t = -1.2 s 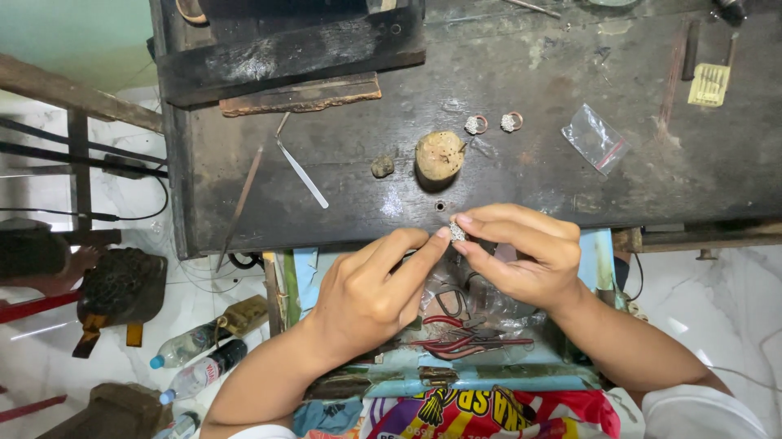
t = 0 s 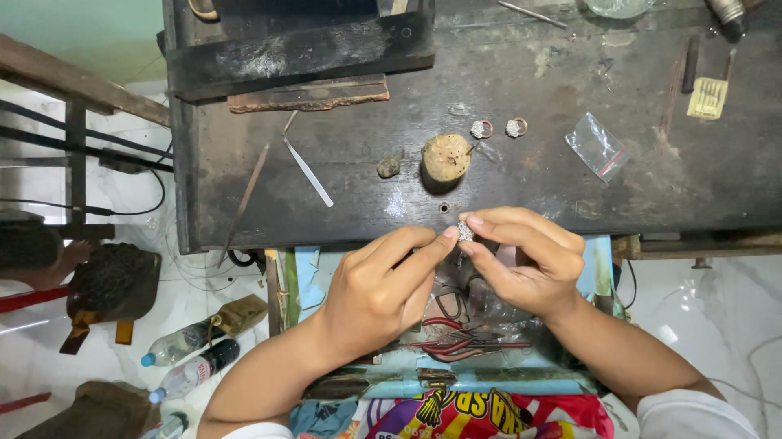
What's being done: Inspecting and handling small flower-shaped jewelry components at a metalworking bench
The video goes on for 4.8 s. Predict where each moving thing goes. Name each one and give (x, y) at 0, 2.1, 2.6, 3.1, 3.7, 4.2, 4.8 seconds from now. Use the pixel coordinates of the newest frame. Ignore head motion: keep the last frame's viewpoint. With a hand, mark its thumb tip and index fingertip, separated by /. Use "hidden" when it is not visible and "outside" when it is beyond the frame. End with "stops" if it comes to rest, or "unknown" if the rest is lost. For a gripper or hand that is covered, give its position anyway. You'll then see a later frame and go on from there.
flower-shaped jeweled ring: (464, 232) (462, 225) (465, 233) (417, 225) (472, 219) (456, 230) (448, 235)
right hand: (463, 237)/(470, 226) (460, 236)/(475, 219) (459, 247)/(478, 222) (460, 251)/(470, 218) (473, 228)/(482, 207) (451, 237)/(460, 221) (444, 236)/(450, 236)

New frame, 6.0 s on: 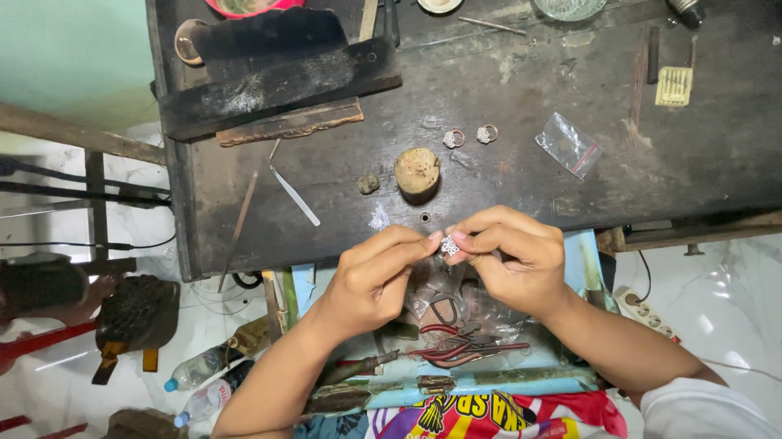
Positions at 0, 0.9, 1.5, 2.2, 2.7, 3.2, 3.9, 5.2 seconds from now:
flower-shaped jeweled ring: (448, 245) (455, 232) (450, 232) (449, 230) (447, 231) (446, 229) (442, 232) (449, 249)
left hand: (417, 248)/(440, 252) (342, 204)/(355, 190) (338, 218)/(354, 196) (355, 235)/(363, 227) (354, 234)/(363, 230) (355, 236)/(364, 228) (358, 229)/(372, 220) (408, 268)/(429, 250)
right hand: (449, 239)/(460, 258) (450, 235)/(460, 229) (446, 237)/(457, 229) (448, 234)/(457, 222) (446, 236)/(458, 224) (444, 236)/(452, 223) (438, 244)/(445, 224) (451, 254)/(453, 239)

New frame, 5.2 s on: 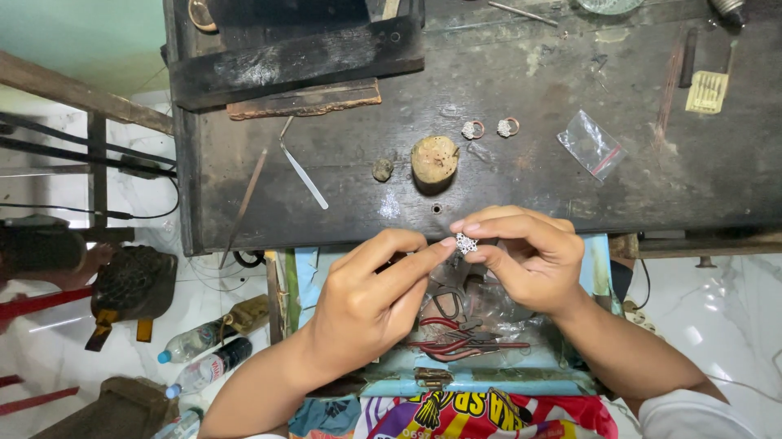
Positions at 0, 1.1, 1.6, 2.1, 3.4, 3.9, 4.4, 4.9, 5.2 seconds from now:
left hand: (423, 260)/(449, 243) (419, 257)/(444, 247) (416, 257)/(444, 248) (416, 255)/(442, 249) (418, 256)/(441, 251) (375, 218)/(393, 208) (358, 193)/(376, 180) (376, 217)/(398, 204) (418, 262)/(443, 257)

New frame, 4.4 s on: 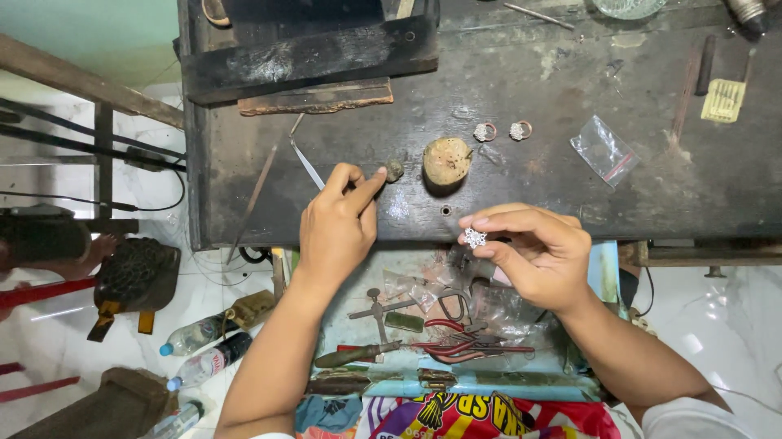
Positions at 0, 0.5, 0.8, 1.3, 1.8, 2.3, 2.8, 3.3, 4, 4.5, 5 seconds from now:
flower-shaped jeweled ring: (474, 238) (476, 243) (468, 248) (467, 249) (466, 249) (466, 249) (465, 248) (461, 249) (475, 248) (474, 254) (477, 260)
left hand: (367, 192)/(385, 179) (385, 216)/(407, 204) (427, 264)/(452, 259) (428, 264)/(454, 259) (429, 264)/(454, 256) (430, 265)/(453, 256) (423, 286)/(453, 253) (423, 273)/(451, 254) (448, 264)/(460, 250) (453, 271)/(458, 255) (460, 270)/(469, 269)
right hand: (469, 245)/(474, 228) (473, 249)/(476, 233) (466, 254)/(470, 237) (466, 254)/(469, 241) (466, 253)/(469, 240) (466, 254)/(468, 241) (465, 251)/(466, 240) (458, 255)/(459, 241) (466, 258)/(477, 241) (470, 257)/(483, 252) (478, 257)/(484, 273)

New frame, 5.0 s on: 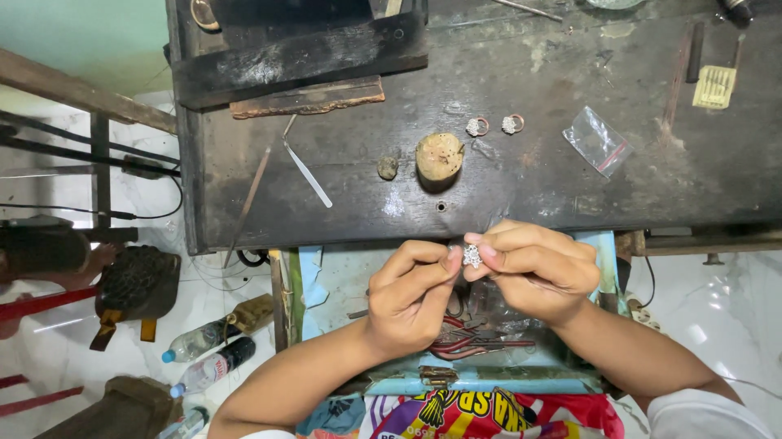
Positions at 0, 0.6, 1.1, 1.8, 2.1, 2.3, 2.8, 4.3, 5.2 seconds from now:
flower-shaped jeweled ring: (472, 255) (474, 254) (468, 244) (481, 238) (485, 234) (485, 232) (481, 227) (464, 224) (456, 241)
left hand: (455, 265)/(464, 264) (444, 262)/(469, 263) (440, 254)/(458, 255) (357, 190)/(374, 177) (365, 191)/(382, 177) (362, 197)/(383, 178) (372, 209)/(385, 199) (394, 222)/(411, 213) (414, 256)/(437, 252)
right hand: (472, 251)/(479, 268) (478, 245)/(480, 266) (473, 235)/(477, 251) (479, 249)/(493, 238) (481, 244)/(497, 232) (478, 245)/(495, 232) (470, 240)/(488, 227) (452, 237)/(466, 217) (447, 252)/(457, 235)

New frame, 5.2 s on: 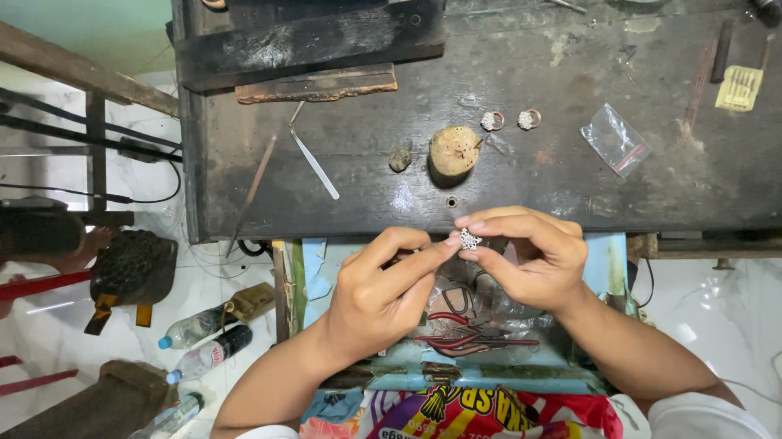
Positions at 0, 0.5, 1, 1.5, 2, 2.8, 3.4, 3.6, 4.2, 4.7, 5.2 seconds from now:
left hand: (427, 253)/(452, 250) (427, 253)/(454, 251) (424, 252)/(453, 248) (421, 253)/(449, 251) (420, 253)/(447, 251) (424, 258)/(451, 251) (419, 268)/(450, 252) (418, 266)/(448, 252) (422, 266)/(450, 251) (438, 254)/(461, 240) (449, 257)/(464, 237)
right hand: (459, 249)/(471, 233) (458, 244)/(469, 231) (455, 246)/(465, 233) (455, 247)/(464, 231) (456, 248)/(465, 232) (456, 247)/(462, 233) (455, 247)/(460, 241) (456, 243)/(460, 240) (458, 244)/(464, 239) (472, 249)/(483, 232) (477, 245)/(489, 236)

